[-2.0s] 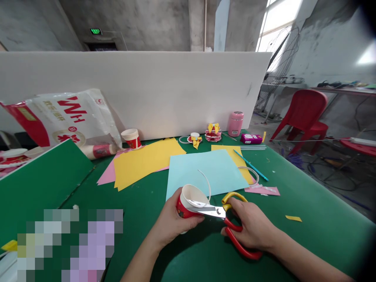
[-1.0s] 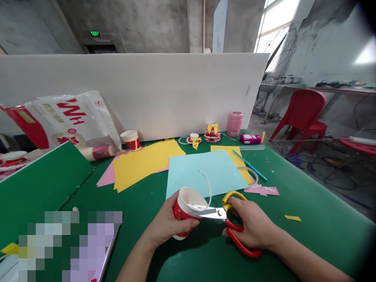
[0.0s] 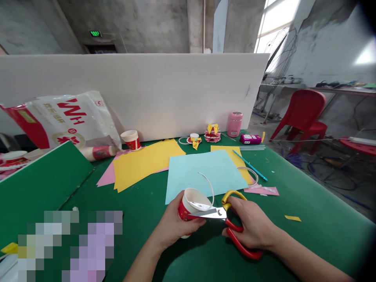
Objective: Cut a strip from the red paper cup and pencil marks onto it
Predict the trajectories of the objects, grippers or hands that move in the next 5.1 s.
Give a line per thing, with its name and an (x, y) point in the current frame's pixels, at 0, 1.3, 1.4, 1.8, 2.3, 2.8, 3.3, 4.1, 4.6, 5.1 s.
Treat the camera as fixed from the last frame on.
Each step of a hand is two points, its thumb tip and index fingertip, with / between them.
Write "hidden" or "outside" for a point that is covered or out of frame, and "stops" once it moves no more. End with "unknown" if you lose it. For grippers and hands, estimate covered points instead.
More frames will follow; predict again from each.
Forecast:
red and yellow scissors: (227, 214) (226, 213) (227, 214) (226, 214) (226, 213) (226, 214) (225, 213) (220, 209) (222, 210) (224, 213)
white cup rim strip: (212, 189) (209, 187) (210, 187) (212, 188) (212, 187) (209, 186) (210, 185) (204, 183) (205, 183) (206, 186)
left hand: (205, 219)/(199, 201) (200, 222)/(197, 201) (202, 221)/(197, 200) (205, 220)/(200, 200) (204, 219)/(198, 200) (204, 218)/(196, 199) (204, 217)/(197, 198) (200, 212)/(194, 196) (199, 214)/(192, 192) (198, 223)/(196, 199)
right hand: (227, 231)/(227, 211) (226, 229)/(229, 212) (226, 229)/(230, 213) (227, 231)/(227, 208) (226, 231)/(228, 211) (225, 230)/(228, 212) (225, 229)/(227, 210) (218, 225)/(221, 206) (219, 227)/(224, 208) (223, 231)/(226, 212)

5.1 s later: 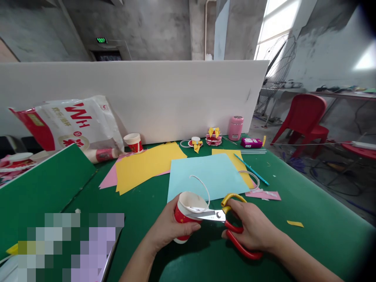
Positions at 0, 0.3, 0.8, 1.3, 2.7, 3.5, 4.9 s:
left hand: (200, 226)/(198, 202) (206, 226)/(200, 202) (205, 223)/(198, 200) (201, 220)/(194, 197) (208, 223)/(200, 201) (202, 225)/(200, 202) (207, 226)/(202, 202)

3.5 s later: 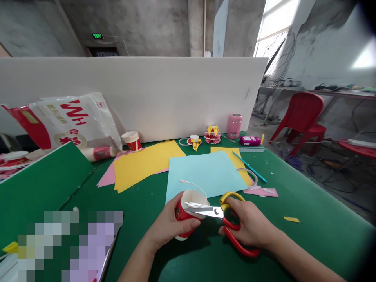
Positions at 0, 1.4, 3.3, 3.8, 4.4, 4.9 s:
red paper cup: (189, 211) (192, 211) (169, 196) (170, 197) (191, 201) (196, 190)
red and yellow scissors: (224, 214) (225, 213) (242, 187) (221, 177) (275, 176) (224, 180)
white cup rim strip: (201, 189) (208, 191) (208, 195) (208, 195) (249, 180) (247, 178)
left hand: (200, 221)/(198, 199) (205, 222)/(200, 199) (175, 191)/(171, 181) (178, 191)/(171, 183) (201, 206)/(191, 189) (193, 200)/(174, 177)
right hand: (221, 230)/(225, 213) (222, 228)/(226, 209) (232, 190)/(236, 186) (222, 183)/(223, 179) (262, 177)/(262, 175) (211, 186)/(215, 183)

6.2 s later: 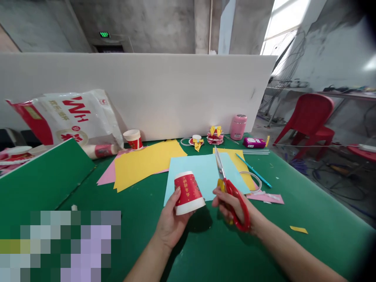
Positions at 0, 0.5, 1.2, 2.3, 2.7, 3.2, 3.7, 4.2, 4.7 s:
red paper cup: (188, 193) (192, 196) (193, 198) (194, 200) (196, 197) (196, 197) (204, 205) (219, 192) (200, 207)
red and yellow scissors: (227, 188) (226, 182) (221, 183) stops
blue pencil: (253, 171) (253, 171) (247, 165) (231, 175) (238, 184) (235, 188) (235, 210) (252, 204) (223, 205)
left hand: (182, 189)/(188, 182) (186, 191)/(191, 185) (185, 193)/(192, 185) (194, 196)/(194, 187) (190, 192)/(195, 187) (199, 197)/(199, 188) (209, 209)/(206, 195) (199, 198)/(203, 197) (190, 194)/(197, 188)
right hand: (215, 190)/(216, 197) (228, 187)/(230, 183) (245, 164)/(247, 163) (223, 166)/(213, 163) (227, 175)/(217, 174) (215, 187)/(209, 185) (216, 183)/(215, 176) (230, 174)/(228, 175) (206, 179)/(203, 176)

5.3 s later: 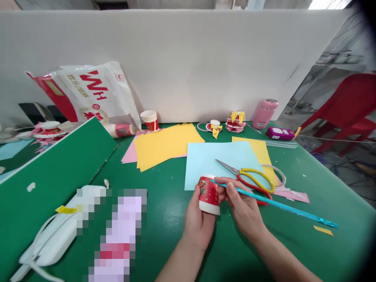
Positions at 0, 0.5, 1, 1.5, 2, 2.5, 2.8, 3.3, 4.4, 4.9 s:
red paper cup: (209, 195) (213, 197) (213, 198) (213, 198) (210, 198) (210, 201) (210, 201) (210, 201) (208, 204) (208, 203)
blue pencil: (270, 202) (264, 194) (263, 189) (268, 187) (273, 196) (264, 186) (263, 186) (264, 186) (259, 186) (261, 185)
left hand: (200, 184)/(211, 181) (203, 187)/(212, 183) (203, 188)/(212, 185) (206, 187)/(215, 184) (207, 189)/(210, 183) (207, 194)/(207, 187) (207, 193)/(208, 186) (206, 193)/(208, 186) (204, 198)/(206, 189) (203, 198)/(205, 189)
right hand: (228, 184)/(218, 182) (225, 187)/(221, 191) (225, 186)/(222, 191) (232, 182)/(228, 189) (228, 185)/(223, 188) (223, 186)/(221, 193) (222, 187)/(220, 194) (219, 188)/(218, 194) stops

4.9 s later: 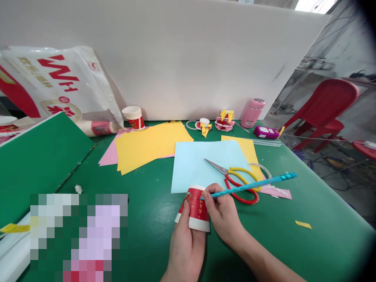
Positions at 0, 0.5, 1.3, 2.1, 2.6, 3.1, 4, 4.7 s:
left hand: (190, 202)/(193, 193) (189, 202)/(193, 192) (189, 202)/(193, 192) (196, 204)/(194, 193) (197, 207)/(193, 194) (197, 204)/(197, 193) stops

